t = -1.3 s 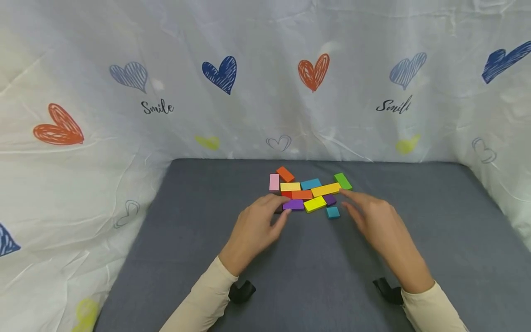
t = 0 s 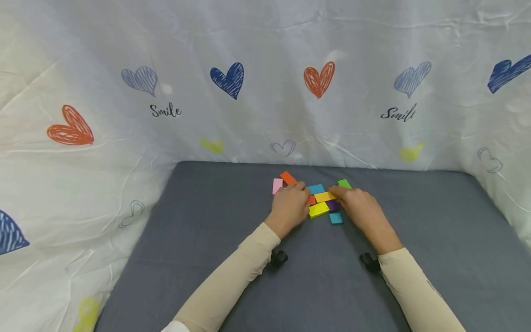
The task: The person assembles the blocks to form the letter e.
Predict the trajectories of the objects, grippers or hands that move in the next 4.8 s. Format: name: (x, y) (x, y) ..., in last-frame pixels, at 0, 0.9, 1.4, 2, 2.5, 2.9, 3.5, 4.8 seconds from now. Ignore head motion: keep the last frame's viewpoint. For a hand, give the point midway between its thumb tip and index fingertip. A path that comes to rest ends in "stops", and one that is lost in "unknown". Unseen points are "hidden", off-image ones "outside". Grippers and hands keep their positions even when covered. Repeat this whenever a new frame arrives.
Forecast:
coral pink block: (311, 200) (315, 200) (314, 195) (304, 221) (296, 249) (295, 260) (296, 267) (300, 260)
long golden yellow block: (328, 196) (329, 196) (332, 193) (334, 217) (335, 243) (335, 259) (334, 268) (326, 262)
left hand: (305, 199) (309, 199) (312, 196) (305, 222) (299, 251) (298, 262) (299, 269) (303, 263)
right hand: (332, 196) (331, 196) (335, 197) (336, 222) (337, 247) (336, 263) (335, 272) (326, 267)

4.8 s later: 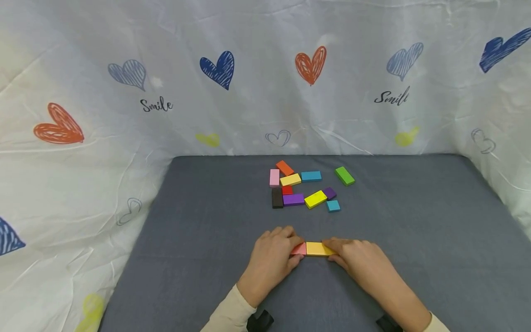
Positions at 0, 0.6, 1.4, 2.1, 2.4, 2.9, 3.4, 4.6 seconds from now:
left hand: (301, 251) (304, 251) (311, 252) (321, 269) stops
right hand: (324, 254) (324, 255) (326, 253) (327, 251) (327, 250) (327, 246) (351, 194) (343, 178)

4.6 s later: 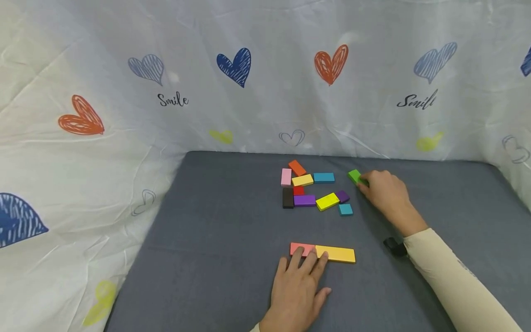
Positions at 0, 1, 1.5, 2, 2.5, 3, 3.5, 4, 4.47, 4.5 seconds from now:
green block: (358, 179) (360, 187) (354, 212) (353, 229) (349, 234) stops
right hand: (358, 183) (363, 193) (358, 219) (356, 237) (352, 238) stops

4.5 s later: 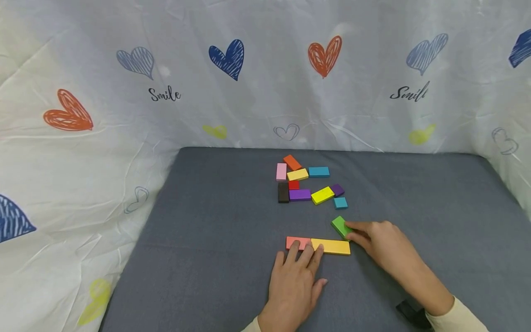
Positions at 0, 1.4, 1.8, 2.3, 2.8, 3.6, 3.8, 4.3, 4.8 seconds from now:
bright yellow block: (322, 195) (320, 193) (319, 195) (319, 195) (320, 198) (319, 204) (317, 208) (316, 214) (316, 215)
small teal square block: (340, 203) hidden (335, 180) stops
small dark purple square block: (337, 190) (331, 174) stops
right hand: (345, 231) (324, 195) (319, 195) (319, 194) (322, 199) (318, 207) (316, 211) (315, 218) (315, 216)

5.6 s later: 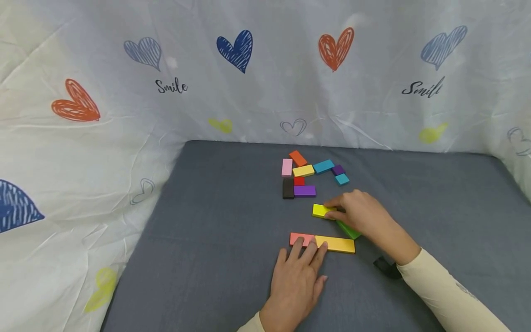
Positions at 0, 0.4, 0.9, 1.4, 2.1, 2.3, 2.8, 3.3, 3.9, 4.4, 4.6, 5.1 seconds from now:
bright yellow block: (324, 212) (324, 213) (324, 212) (314, 211) stops
purple rectangular block: (305, 191) (305, 191) (305, 191) (305, 191) (305, 191) (305, 191) (305, 191) (304, 191) (304, 192) (304, 192) (303, 195) (300, 204)
right hand: (324, 213) (325, 213) (325, 213) (326, 200) (321, 192) (319, 191) (307, 191) (304, 194) (305, 194) (305, 195) (303, 198) (301, 206)

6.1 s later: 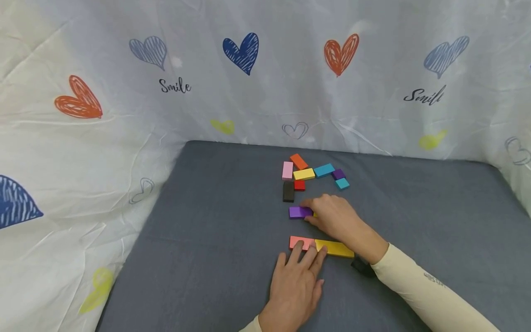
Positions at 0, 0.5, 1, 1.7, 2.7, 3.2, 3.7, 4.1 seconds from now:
right hand: (301, 215) (303, 216) (303, 216) (303, 216) (303, 214) (322, 180) (327, 166) (322, 170)

